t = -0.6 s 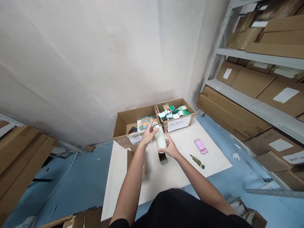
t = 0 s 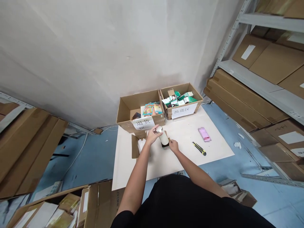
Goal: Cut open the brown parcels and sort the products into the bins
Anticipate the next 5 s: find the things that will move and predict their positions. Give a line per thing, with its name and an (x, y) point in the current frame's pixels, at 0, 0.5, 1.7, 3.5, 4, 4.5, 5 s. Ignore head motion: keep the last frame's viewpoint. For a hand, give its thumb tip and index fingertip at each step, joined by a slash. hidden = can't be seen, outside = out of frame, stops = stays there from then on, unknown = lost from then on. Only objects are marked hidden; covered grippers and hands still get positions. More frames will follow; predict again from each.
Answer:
green and white product box: (165, 145) (165, 139) (165, 141) (179, 94) stops
brown parcel with white padding: (140, 146) (140, 146) (140, 146) (140, 146) (140, 146) (141, 148) (149, 144)
left hand: (162, 133)/(159, 125) (166, 144)/(163, 137) (160, 142)/(163, 140) unknown
right hand: (168, 140)/(167, 143) (169, 141)/(168, 145) (165, 147)/(165, 142) (191, 87)/(192, 80) (170, 112)/(168, 105) (142, 149)/(139, 143) (157, 155)/(156, 154)

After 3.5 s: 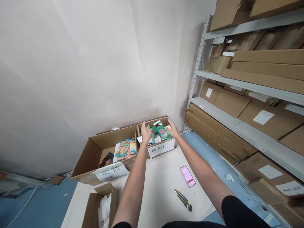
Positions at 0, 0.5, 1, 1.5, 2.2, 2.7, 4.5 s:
brown parcel with white padding: (101, 208) (101, 208) (103, 219) (116, 209) outside hidden hidden
brown parcel with white label and tape: hidden hidden hidden hidden hidden (250, 220) outside
right hand: (165, 128)/(165, 120) (143, 158)/(141, 149) (103, 223)/(100, 211) outside outside outside outside

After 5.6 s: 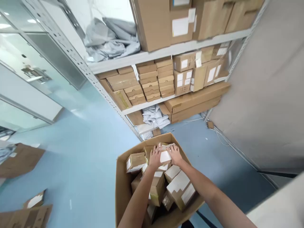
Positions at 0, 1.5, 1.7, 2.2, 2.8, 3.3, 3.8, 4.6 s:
left hand: (163, 162)/(163, 147) outside outside unknown

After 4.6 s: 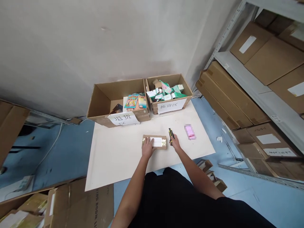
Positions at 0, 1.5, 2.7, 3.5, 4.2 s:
black and yellow utility knife: hidden (168, 135) (175, 134) (173, 136) (173, 136)
left hand: (156, 147)/(153, 140) (150, 144)/(147, 139) (160, 145)/(161, 139) stops

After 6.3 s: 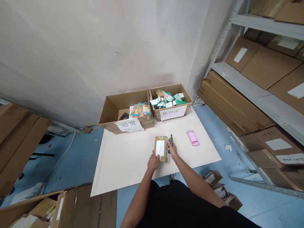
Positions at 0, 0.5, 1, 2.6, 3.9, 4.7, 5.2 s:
brown parcel with white label and tape: (161, 149) (149, 153) (136, 159) (142, 150) (156, 148) (155, 147) (158, 146)
black and yellow utility knife: (171, 141) (160, 146) (145, 153) (152, 165) (170, 147) (166, 138) (169, 148)
left hand: (157, 155)/(153, 151) (146, 161)/(148, 153) (131, 166)/(131, 153) (140, 159)/(137, 146) (158, 152)/(155, 144) (151, 151)/(148, 146) (155, 157)/(160, 144)
right hand: (168, 141)/(168, 144) (156, 146)/(157, 150) (138, 155)/(141, 157) (151, 168)/(150, 158) (171, 149)/(169, 144) (160, 142)/(167, 136) (163, 150)/(171, 144)

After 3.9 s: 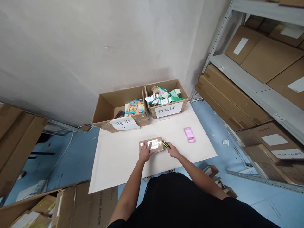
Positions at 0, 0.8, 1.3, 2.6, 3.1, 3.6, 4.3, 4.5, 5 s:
brown parcel with white label and tape: (152, 146) (151, 146) (154, 145) (150, 144) (147, 145) (143, 148) (139, 150) stops
black and yellow utility knife: (166, 145) (162, 136) (165, 145) (173, 146) (180, 145) stops
left hand: (154, 150)/(151, 142) (147, 149)/(144, 145) (151, 155)/(156, 142) (151, 147)/(148, 141) (145, 147)/(138, 143) (139, 149)/(135, 149) (131, 151)/(131, 145) (136, 157)/(139, 155) (135, 167)/(136, 164)
right hand: (167, 147)/(165, 142) (156, 140)/(163, 134) (159, 148)/(167, 141) (172, 147)/(172, 148) (159, 145)/(162, 141) (146, 145)/(151, 138) (146, 149)/(150, 139) (151, 150)/(154, 143) (146, 146)/(145, 137)

